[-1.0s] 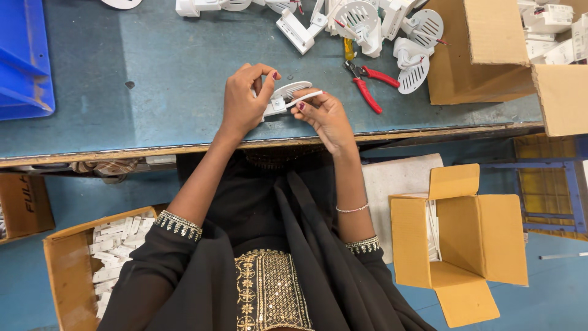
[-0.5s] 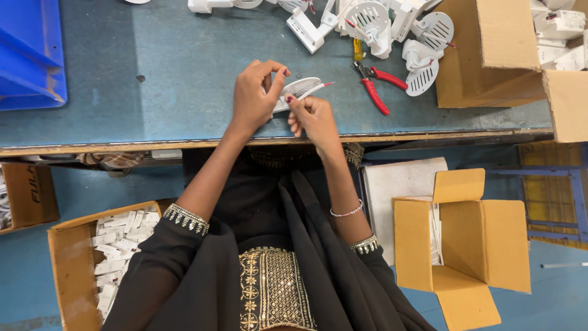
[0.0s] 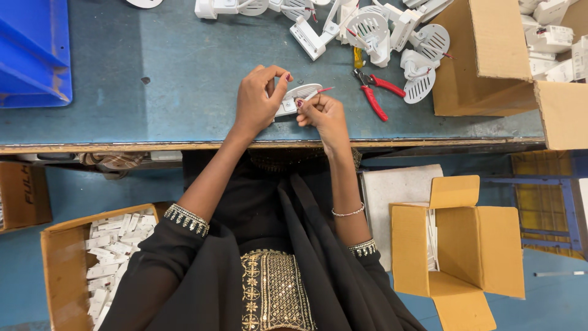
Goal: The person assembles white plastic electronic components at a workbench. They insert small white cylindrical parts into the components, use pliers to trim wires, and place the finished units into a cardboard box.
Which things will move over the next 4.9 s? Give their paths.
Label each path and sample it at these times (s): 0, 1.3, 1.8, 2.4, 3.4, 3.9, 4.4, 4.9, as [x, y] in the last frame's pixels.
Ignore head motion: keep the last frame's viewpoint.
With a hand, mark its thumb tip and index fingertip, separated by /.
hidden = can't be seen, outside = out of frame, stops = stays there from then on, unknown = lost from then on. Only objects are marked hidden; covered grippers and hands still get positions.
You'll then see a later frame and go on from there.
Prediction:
white slotted plastic component: hidden [150, 18] [238, 107] [256, 112] [257, 113] [256, 113] [257, 103] [260, 99]
thin white tube: hidden hidden [463, 236] [340, 86] [333, 85] [321, 80] [321, 91] [306, 85]
left hand: [289, 76]/[288, 81] [144, 11]/[148, 7] [267, 97]/[262, 96] [291, 105]/[289, 101] [288, 104]/[289, 101] [287, 104]/[290, 97] [265, 102]/[265, 91] [265, 101]/[263, 92]
right hand: [302, 101]/[302, 104] [425, 249]/[428, 249] [453, 227]/[461, 222] [324, 92]/[326, 88] [311, 91]/[310, 87] [301, 87]/[298, 89] [298, 92]/[296, 87] [281, 92]/[278, 91]

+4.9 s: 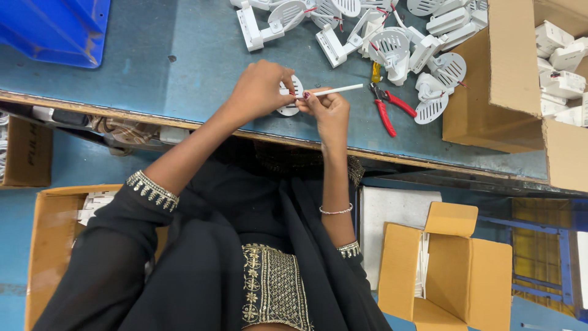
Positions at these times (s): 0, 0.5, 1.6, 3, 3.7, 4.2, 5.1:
white slotted plastic component: [288, 96] [280, 89] [277, 92] [275, 94] [276, 94] [277, 92] [282, 95]
thin white tube: [334, 90] [318, 85] [308, 89] [302, 92] [301, 96] stops
left hand: [293, 97]/[292, 89] [279, 107]/[281, 52] [277, 110]/[278, 72] [280, 110]/[276, 75] [277, 112]/[276, 77] [276, 114]/[277, 73] [287, 112]/[281, 75]
right hand: [309, 92]/[306, 91] [292, 93]/[290, 92] [276, 92]/[282, 111] [282, 103]/[281, 102] [290, 97]/[287, 102] [289, 102]/[287, 96] [287, 107]/[285, 106]

